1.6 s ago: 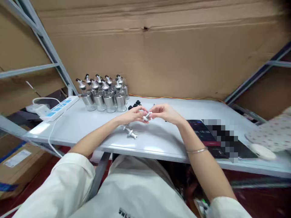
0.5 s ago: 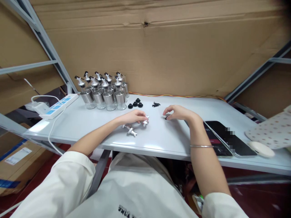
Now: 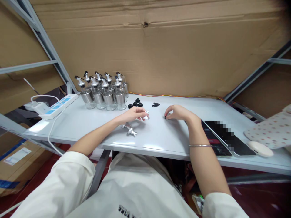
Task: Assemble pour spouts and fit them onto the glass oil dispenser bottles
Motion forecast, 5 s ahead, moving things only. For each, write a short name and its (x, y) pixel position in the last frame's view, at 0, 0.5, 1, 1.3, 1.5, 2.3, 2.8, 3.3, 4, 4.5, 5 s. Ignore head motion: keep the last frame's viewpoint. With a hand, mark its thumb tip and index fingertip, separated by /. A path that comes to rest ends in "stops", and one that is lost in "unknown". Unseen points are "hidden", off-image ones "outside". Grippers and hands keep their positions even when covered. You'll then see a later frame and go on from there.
small black spout cap: (165, 117) (154, 111) (151, 112) (151, 113) (151, 113) (150, 114) (152, 112) (152, 114) (150, 115) (150, 113) hidden
left hand: (149, 114)/(148, 117) (150, 114)/(149, 117) (151, 116)/(150, 118) stops
right hand: (168, 117)/(165, 117) (155, 113)/(154, 112) (151, 116)/(154, 113) (151, 115)/(153, 113) (151, 116)/(153, 113) (151, 116)/(152, 114) (152, 112)/(152, 111) (153, 115)/(152, 115) (151, 116)/(151, 116) (151, 114)/(151, 114) (149, 115)/(151, 115)

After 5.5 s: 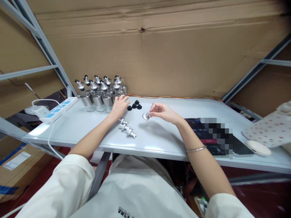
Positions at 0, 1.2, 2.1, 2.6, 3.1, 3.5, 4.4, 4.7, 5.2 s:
silver pour spout: (146, 116) (148, 115) (150, 112) (150, 113) (151, 113) (150, 115) (148, 111) stops
black rubber stopper: (129, 108) (138, 112) (145, 112) (147, 113) (147, 113) (147, 115) (145, 111) stops
left hand: (127, 106)/(130, 106) (137, 110)/(136, 111) (146, 111)/(143, 111) (146, 116)/(145, 111) (147, 115)/(143, 112) (148, 118)/(143, 115) (148, 115)/(141, 113) (146, 111)/(140, 110) (148, 114)/(145, 110)

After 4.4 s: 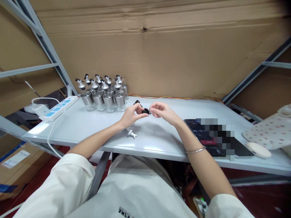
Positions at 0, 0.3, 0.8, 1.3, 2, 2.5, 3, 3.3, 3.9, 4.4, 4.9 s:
black rubber stopper: (146, 111) (148, 112) (147, 112) (147, 113) (147, 113) (147, 115) (147, 115) (147, 114) (147, 114) (148, 117) (150, 121)
left hand: (149, 116)/(142, 113) (147, 111)/(141, 110) (149, 114)/(145, 110) (148, 114)/(146, 111) (149, 116)/(145, 113) (150, 118)/(144, 114) (149, 118)/(144, 114) (148, 114)/(144, 113) (147, 119)/(146, 112) (148, 120)/(149, 115) (150, 125)/(152, 116)
right hand: (148, 110)/(150, 111) (148, 112)/(150, 111) (148, 113)/(148, 111) (148, 115)/(149, 112) (148, 116)/(148, 113) (149, 120)/(150, 114) (146, 119)/(149, 114) (146, 115)/(148, 113) (148, 119)/(150, 113) (151, 109)/(151, 108) (149, 112)/(152, 112)

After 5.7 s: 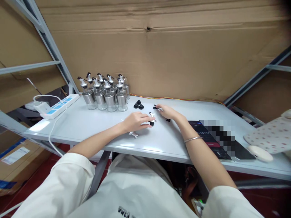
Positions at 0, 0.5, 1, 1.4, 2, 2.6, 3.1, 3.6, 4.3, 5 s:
black spout lever: (156, 108) (156, 117) (160, 121) (157, 116) (157, 116) (158, 116) (158, 115) (157, 112) (157, 111) (158, 114)
right hand: (160, 111)/(155, 107) (157, 117)/(154, 117) (156, 121)/(156, 121) (155, 114)/(158, 112) (155, 114)/(155, 113) (155, 113)/(155, 112) (155, 112)/(156, 112) (154, 109)/(156, 111) (157, 108)/(157, 109) (160, 117)/(154, 119)

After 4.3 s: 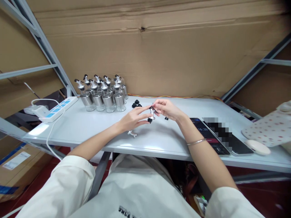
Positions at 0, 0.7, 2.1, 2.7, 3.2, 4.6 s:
right hand: (154, 107)/(154, 108) (157, 116)/(151, 118) (155, 110)/(149, 112) (154, 115)/(150, 115) (154, 117)/(150, 117) (153, 112)/(150, 114)

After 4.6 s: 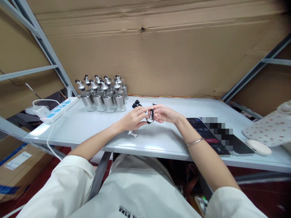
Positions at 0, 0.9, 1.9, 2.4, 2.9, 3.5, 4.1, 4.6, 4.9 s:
silver pour spout: (150, 116) (148, 115) (146, 109) (146, 107) (147, 108) (146, 114) (146, 118) (147, 115) (147, 115)
small black spout cap: hidden (148, 109) (144, 104) (143, 102) (144, 103) (144, 110) (142, 118) (142, 116) (142, 116)
black rubber stopper: (149, 122) (147, 119) (146, 112) (146, 112) (146, 113) (148, 116) (149, 119) (151, 115) (151, 115)
black spout lever: (152, 113) (149, 110) (146, 105) (146, 103) (146, 103) (147, 111) (145, 115) stops
left hand: (147, 123)/(148, 119) (145, 121)/(146, 116) (144, 112)/(145, 110) (143, 111)/(143, 110) (144, 113)/(145, 111) (144, 118)/(144, 118) (107, 93)/(108, 90) (113, 75)/(115, 74) (115, 84)/(116, 82)
right hand: (153, 112)/(150, 114) (148, 112)/(152, 116) (149, 116)/(147, 109) (148, 112)/(151, 108) (147, 113)/(148, 106) (146, 118)/(146, 112) (146, 117)/(146, 113) unknown

